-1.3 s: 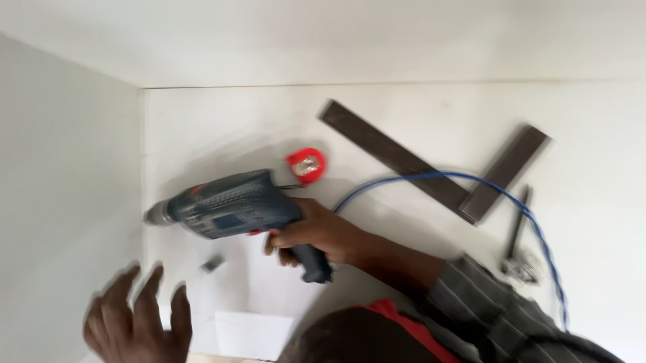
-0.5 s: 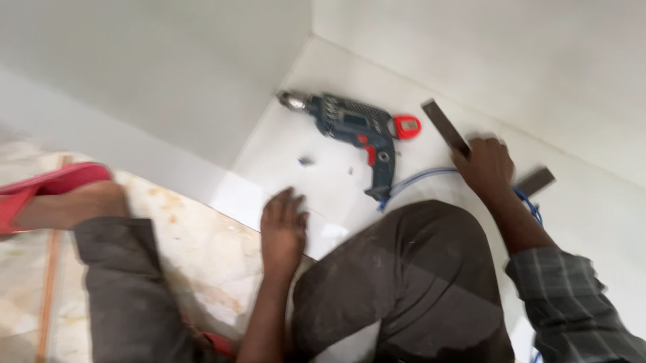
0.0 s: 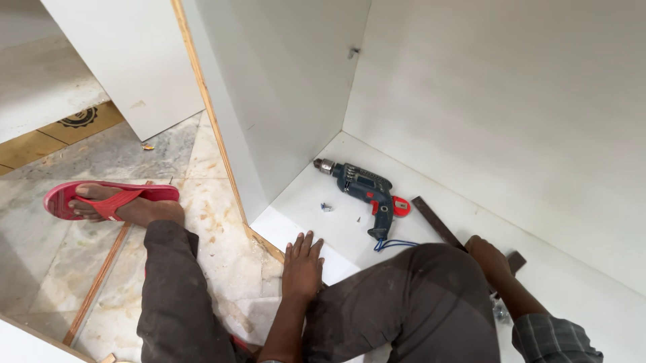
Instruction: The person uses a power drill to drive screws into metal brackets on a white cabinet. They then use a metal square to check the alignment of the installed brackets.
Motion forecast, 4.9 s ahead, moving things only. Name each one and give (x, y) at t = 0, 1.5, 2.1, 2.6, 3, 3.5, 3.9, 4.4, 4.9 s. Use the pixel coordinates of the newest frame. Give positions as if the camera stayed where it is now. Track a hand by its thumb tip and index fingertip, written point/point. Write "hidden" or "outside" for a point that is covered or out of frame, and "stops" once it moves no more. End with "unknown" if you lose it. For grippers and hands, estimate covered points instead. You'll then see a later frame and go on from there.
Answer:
dark metal try square: (449, 238) (399, 97) (377, 127) (403, 54) (400, 58) (380, 72) (381, 71) (381, 72) (385, 68)
left hand: (321, 258)/(319, 238) (373, 167)/(365, 151) (342, 153)/(355, 156) (337, 189)/(335, 186) (335, 191)/(333, 190) (333, 191)/(332, 193) stops
right hand: (456, 251)/(471, 251) (438, 97)/(402, 98) (408, 138)/(408, 133) (403, 44)/(407, 46) (400, 49)/(405, 55) (384, 57)/(377, 79) (384, 55)/(381, 78) stops

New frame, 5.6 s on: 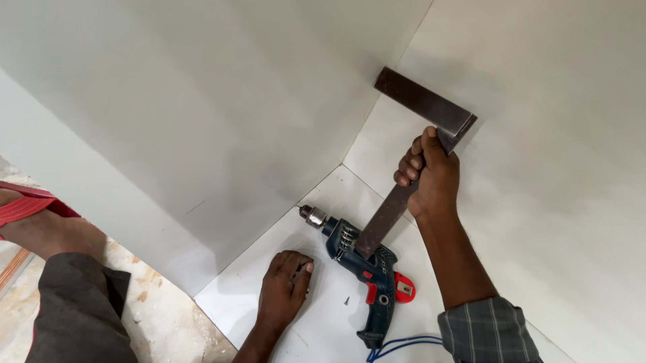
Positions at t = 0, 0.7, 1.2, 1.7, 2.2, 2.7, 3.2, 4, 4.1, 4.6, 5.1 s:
dark metal try square: (432, 153) (432, 152) (444, 145) (449, 147) (469, 146) (475, 146) (471, 150) (442, 145) (436, 143) (481, 81) (503, 77)
left hand: (309, 264)/(309, 262) (308, 263)/(308, 261) (307, 263)/(307, 262) (309, 261)/(308, 259) (368, 103)/(373, 98) (361, 88)/(367, 87) (374, 81)/(380, 75) (380, 209)/(389, 196) (399, 230)/(392, 216) (462, 236)/(442, 196) (298, 256)/(293, 251)
right hand: (436, 123)/(422, 152) (435, 122)/(422, 151) (436, 115)/(425, 144) (449, 117)/(435, 145) (472, 117)/(451, 140) (473, 118)/(454, 141) (465, 122)/(449, 144) (434, 131)/(429, 132) (431, 126)/(427, 131) (481, 96)/(480, 92) (473, 14)/(482, 35)

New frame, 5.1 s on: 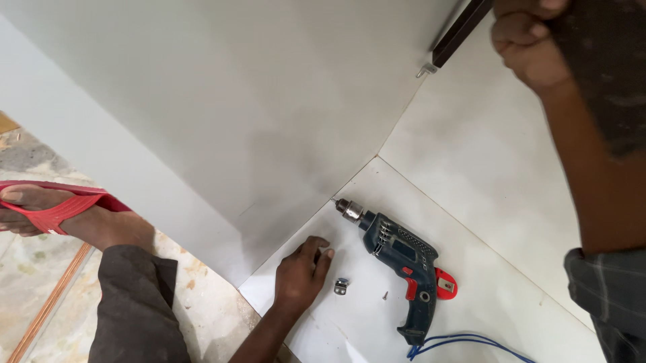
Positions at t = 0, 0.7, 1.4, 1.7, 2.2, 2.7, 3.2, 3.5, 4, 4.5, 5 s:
dark metal try square: (591, 45) (499, 42) (510, 46) (501, 52) (580, 164) (613, 189) (582, 144) (541, 138) (520, 132) (546, 139) (496, 271)
left hand: (330, 254)/(324, 247) (327, 255)/(322, 253) (327, 255)/(321, 255) (328, 254)/(323, 254) (318, 265)/(314, 262) (313, 271)/(311, 269) (316, 270)/(314, 271) (318, 268)/(314, 270) (315, 273)/(308, 274) (312, 274)/(307, 274) (313, 266)/(308, 265)
right hand: outside outside outside outside (562, 161)/(526, 140) (511, 233)/(489, 202) (565, 108)/(527, 90) (538, 50)/(522, 80) (503, 37)/(489, 51) (508, 54)/(493, 45) (462, 308)/(448, 262)

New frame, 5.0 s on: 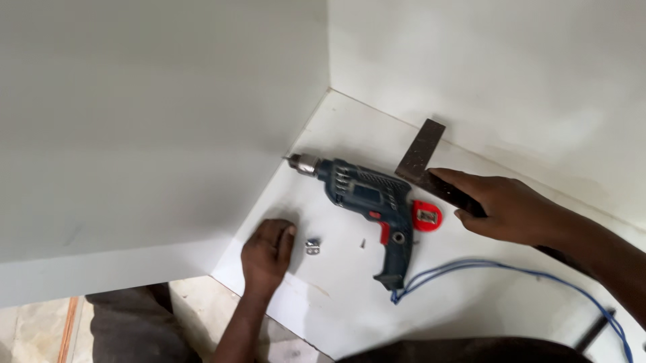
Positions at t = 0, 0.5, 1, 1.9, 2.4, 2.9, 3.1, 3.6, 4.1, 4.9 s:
blue power drill: (371, 196) (371, 196) (371, 196) (371, 196) (371, 196) (390, 207) (393, 210) (396, 194) stops
dark metal try square: (454, 196) (465, 201) (489, 194) (500, 196) (515, 189) (515, 189) (515, 189) (497, 185) (488, 167) (362, 95)
small metal bracket: (313, 246) (315, 241) (317, 236) (329, 250) (335, 258) (337, 256) (335, 259) (330, 245) (338, 245) (352, 245)
small screw: (362, 243) (362, 243) (357, 239) (348, 233) (343, 228) (335, 221) (329, 220) hidden hidden hidden
left hand: (292, 227)/(289, 227) (356, 243)/(351, 234) (352, 239)/(351, 236) (339, 229)/(342, 230) (335, 226)/(338, 227) (328, 220)/(333, 219) (322, 220)/(327, 218) (309, 234)/(319, 227) (391, 218)/(362, 183) (334, 139)/(323, 142)
right hand: (460, 216)/(437, 167) (482, 218)/(457, 185) (476, 213)/(475, 188) (467, 203)/(482, 223) (441, 212)/(460, 211) (389, 239)/(411, 223) (394, 233)/(412, 228) (471, 199)/(488, 187) (455, 170)/(457, 158) (314, 92)/(329, 75)

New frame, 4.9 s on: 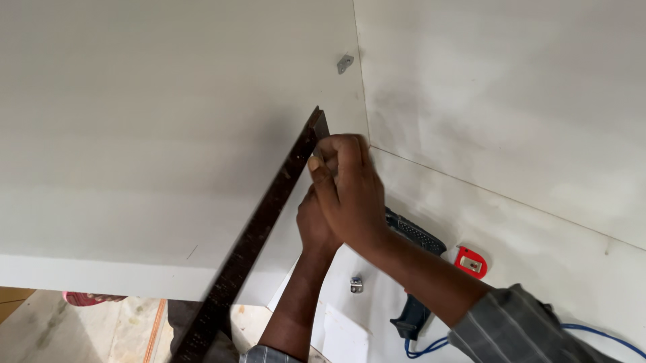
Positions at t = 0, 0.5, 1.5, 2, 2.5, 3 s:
dark metal try square: (278, 192) (310, 140) (350, 74) (368, 72) (332, 103) (339, 99)
left hand: (349, 188)/(344, 189) (355, 189)/(345, 180) (291, 115)/(298, 99) (292, 86)/(287, 87) (291, 93)/(309, 67) (291, 162)/(300, 141)
right hand: (309, 161)/(325, 146) (347, 149)/(359, 141) (362, 95)/(379, 86) (402, 123)/(399, 116) (299, 197)/(317, 168) (288, 194)/(295, 167)

